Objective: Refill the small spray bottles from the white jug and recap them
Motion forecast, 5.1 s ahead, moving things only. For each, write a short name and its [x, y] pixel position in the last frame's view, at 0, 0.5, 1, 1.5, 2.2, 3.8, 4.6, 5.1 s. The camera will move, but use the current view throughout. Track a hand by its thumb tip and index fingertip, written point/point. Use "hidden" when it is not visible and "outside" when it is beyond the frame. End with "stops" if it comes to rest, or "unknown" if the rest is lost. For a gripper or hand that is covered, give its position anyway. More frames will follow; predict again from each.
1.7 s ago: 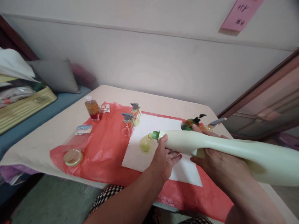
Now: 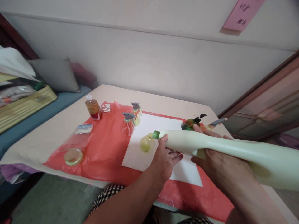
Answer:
right hand: [196, 148]/[193, 126] [197, 148]/[194, 125] [196, 149]/[193, 126] [196, 150]/[193, 127] [197, 150]/[194, 127] [202, 151]/[192, 130] [204, 151]/[199, 126] [199, 152]/[199, 127]

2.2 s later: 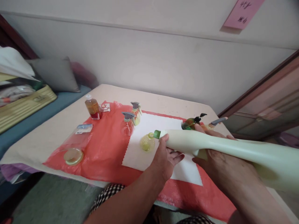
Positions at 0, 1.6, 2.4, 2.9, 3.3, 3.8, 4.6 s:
right hand: [197, 150]/[194, 127] [203, 151]/[192, 129] [205, 150]/[199, 125] [200, 151]/[200, 126] [200, 151]/[199, 126] [201, 151]/[198, 126] [198, 150]/[200, 125]

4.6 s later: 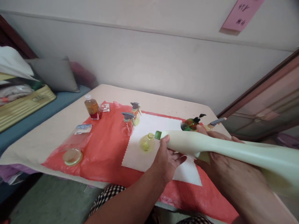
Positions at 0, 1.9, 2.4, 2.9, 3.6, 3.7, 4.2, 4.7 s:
white detergent jug with green spout: [222, 151] [221, 150] [222, 149] [193, 120] [165, 115] stops
round clear yellow bottle: [147, 142] [147, 142] [147, 142] [147, 142] [147, 142] [147, 142] [149, 142] [170, 150]
grey trigger spray head of yellow bottle: hidden hidden hidden [159, 144] [159, 144] [167, 149] [194, 130] hidden
left hand: [168, 136]/[178, 138] [167, 135]/[177, 137] [168, 134]/[176, 136] [189, 151]/[184, 147] [178, 150]/[180, 152] [163, 139]/[163, 137] [152, 149]/[148, 135] [171, 160]/[168, 147]
right hand: [198, 150]/[199, 126] [202, 150]/[194, 125] [198, 150]/[200, 126] [184, 124]/[191, 121] [168, 134]/[167, 133] [170, 143]/[167, 141] [183, 136]/[180, 130] [215, 134]/[219, 126]

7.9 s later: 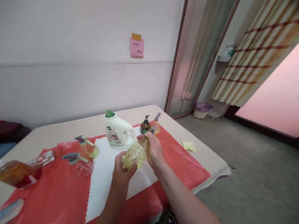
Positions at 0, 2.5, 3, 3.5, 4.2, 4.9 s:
round clear yellow bottle: [135, 155] [144, 139] stops
grey trigger spray head of yellow bottle: [151, 131] [152, 124] stops
round clear pink bottle: [84, 168] [84, 168] [128, 155] [140, 182] [137, 209] [108, 168]
grey trigger spray head of pink bottle: [72, 157] [72, 157] [127, 136] [142, 135] [141, 130] [139, 159]
left hand: [136, 161]/[126, 151] [107, 171]/[110, 160] [129, 166]/[116, 149] [120, 162]/[140, 166] [123, 211]/[146, 199] [111, 174]/[103, 162]
right hand: [149, 132]/[145, 136] [67, 192]/[70, 175] [120, 144]/[122, 140] [148, 142]/[138, 142] [152, 133]/[143, 134] [144, 164]/[141, 162]

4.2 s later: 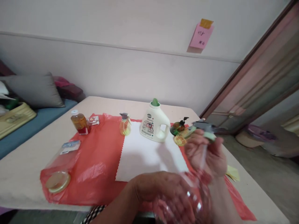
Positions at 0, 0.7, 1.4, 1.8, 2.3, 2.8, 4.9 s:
white detergent jug with green spout: [155, 123] [155, 123] [155, 121] [177, 128] [200, 146] [200, 147] [194, 146]
round clear pink bottle: [182, 200] [138, 148] [137, 151] stops
grey trigger spray head of pink bottle: [206, 129] [165, 154] [162, 154] [160, 154] hidden hidden hidden
left hand: [185, 196]/[199, 198] [142, 154]/[135, 141] [166, 155]/[167, 142] [167, 152]/[159, 140] [161, 140]/[162, 140] [153, 139]/[160, 142] [150, 140]/[161, 141]
right hand: [222, 138]/[202, 134] [171, 161]/[168, 159] [151, 122]/[156, 121] [166, 126]/[173, 122] [182, 149]/[182, 129] unknown

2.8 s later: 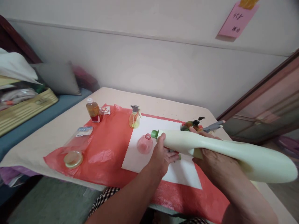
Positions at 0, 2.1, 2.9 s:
white detergent jug with green spout: [217, 149] [210, 148] [211, 148]

